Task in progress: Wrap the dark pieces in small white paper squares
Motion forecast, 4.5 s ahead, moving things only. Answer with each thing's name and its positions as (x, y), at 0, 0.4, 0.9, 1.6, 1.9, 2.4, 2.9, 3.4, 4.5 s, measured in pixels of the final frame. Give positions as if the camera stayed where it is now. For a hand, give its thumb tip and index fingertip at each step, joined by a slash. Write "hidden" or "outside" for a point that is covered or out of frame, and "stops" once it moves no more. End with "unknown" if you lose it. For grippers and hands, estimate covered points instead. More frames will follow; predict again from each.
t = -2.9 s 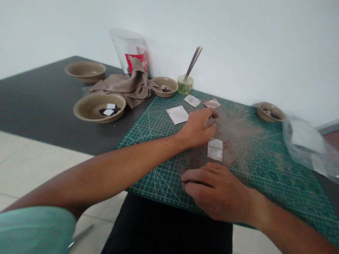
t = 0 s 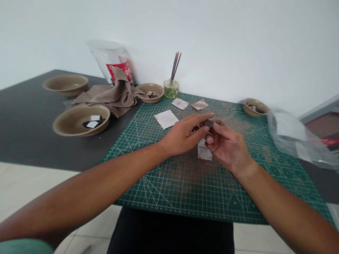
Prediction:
left hand: (208, 130)/(214, 115) (207, 131)/(214, 115) (207, 132)/(213, 119) (209, 133)/(216, 124) (207, 130)/(216, 124) (200, 117)/(196, 123) (198, 115)/(198, 119) (193, 120)/(182, 125) (205, 126)/(207, 121)

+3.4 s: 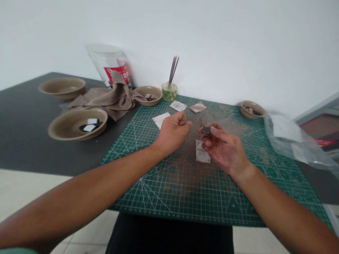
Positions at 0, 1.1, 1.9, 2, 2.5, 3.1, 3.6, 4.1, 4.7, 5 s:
left hand: (191, 123)/(180, 128) (202, 129)/(205, 124) (203, 131)/(205, 132) (202, 133)/(203, 135) (203, 133)/(205, 124) (203, 134)/(206, 129) (201, 135)/(206, 130) (201, 135)/(206, 130) (205, 135)/(208, 126) (206, 136)/(207, 128)
right hand: (211, 129)/(210, 129) (213, 127)/(212, 128) (212, 126)/(211, 128) (212, 126)/(211, 129) (212, 125)/(208, 129) (208, 127)/(207, 128) (205, 132)/(207, 127) (206, 137)/(207, 127) (212, 128)/(211, 124) (211, 128)/(211, 126)

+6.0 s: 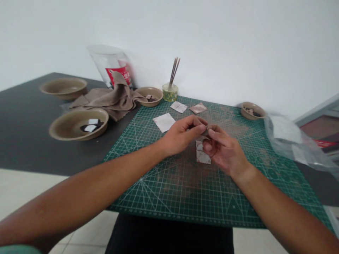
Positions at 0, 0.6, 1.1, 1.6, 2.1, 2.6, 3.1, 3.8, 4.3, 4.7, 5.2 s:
small dark flat piece: (206, 132) (204, 148) (201, 147) (196, 146) (191, 145) (204, 149) (203, 151) (200, 153) (217, 135) (230, 127) (225, 130)
creased white paper square with brown back: (203, 152) (203, 153) (204, 152) (204, 153) (203, 152) (203, 151) (203, 153) (201, 153) (203, 152) (204, 132) (182, 123)
left hand: (206, 128)/(201, 133) (199, 153)/(202, 147) (198, 156)/(201, 147) (198, 155)/(203, 146) (198, 155)/(202, 147) (199, 155)/(200, 145) (198, 158)/(198, 146) (198, 159)/(198, 147) (202, 159)/(201, 145) (199, 139)/(205, 121) (163, 104)/(169, 103)
right hand: (208, 130)/(208, 133) (206, 154)/(202, 150) (175, 199)/(172, 198) (153, 198)/(155, 199) (195, 152)/(193, 154) (205, 152)/(202, 147) (205, 154)/(202, 155) (203, 155)/(201, 156) (222, 136)/(223, 135) (234, 126)/(234, 127) (230, 130)/(231, 128)

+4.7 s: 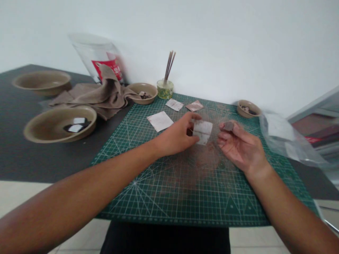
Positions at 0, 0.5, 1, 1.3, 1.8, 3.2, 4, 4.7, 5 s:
small dark flat piece: (228, 126) (223, 129) (222, 130) (223, 130) (224, 129) (229, 127) (230, 127) (200, 152) (199, 153)
creased white paper square with brown back: (202, 132) (177, 121) (155, 112) stops
brown-stained paper square: (194, 106) (194, 106) (194, 106) (194, 106) (196, 105) (202, 104) (202, 164) (202, 158) (201, 158)
left hand: (196, 138)/(202, 120) (158, 101)/(164, 100) (179, 118)/(182, 112) (194, 115)/(191, 107) (192, 109)/(189, 105) (194, 117)/(197, 112) (199, 166)/(203, 155) (197, 163)/(197, 148) (197, 166)/(197, 148)
right hand: (233, 125)/(233, 126) (228, 129)/(229, 127) (227, 130)/(227, 129) (228, 130)/(227, 127) (230, 129)/(229, 127) (234, 127)/(233, 125) (235, 129)/(234, 126) (203, 155)/(200, 154) (202, 157)/(199, 157)

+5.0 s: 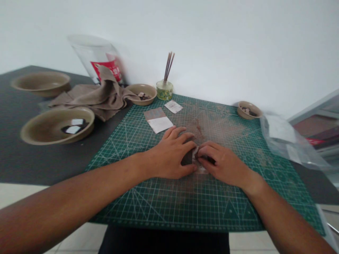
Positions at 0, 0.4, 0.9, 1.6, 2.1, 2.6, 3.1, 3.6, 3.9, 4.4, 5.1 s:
small dark flat piece: (198, 155) (195, 154) (201, 156) (198, 154) (200, 152) (198, 162) (198, 158) (197, 160) (197, 159) (196, 154) (196, 154)
right hand: (201, 159)/(198, 160) (201, 158)/(199, 159) (203, 161)/(202, 164) (199, 158)/(199, 161) (201, 156)/(201, 159) (200, 165)/(202, 168) (200, 161)/(203, 164) (199, 163)/(199, 166) (199, 161)/(199, 164) (199, 159)/(199, 161) (201, 158)/(200, 161)

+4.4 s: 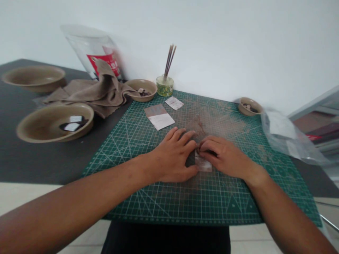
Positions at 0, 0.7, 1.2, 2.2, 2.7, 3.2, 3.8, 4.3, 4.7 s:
small dark flat piece: (199, 151) (200, 151) (207, 154) (204, 151) (211, 161) (200, 163) (206, 149) (208, 160) (204, 160)
right hand: (203, 156)/(202, 159) (204, 156)/(204, 158) (207, 157)/(207, 158) (208, 154)/(207, 157) (210, 163)/(211, 166) (204, 164)/(205, 167) (209, 152)/(208, 153) (208, 160)/(208, 163) (204, 160)/(204, 162)

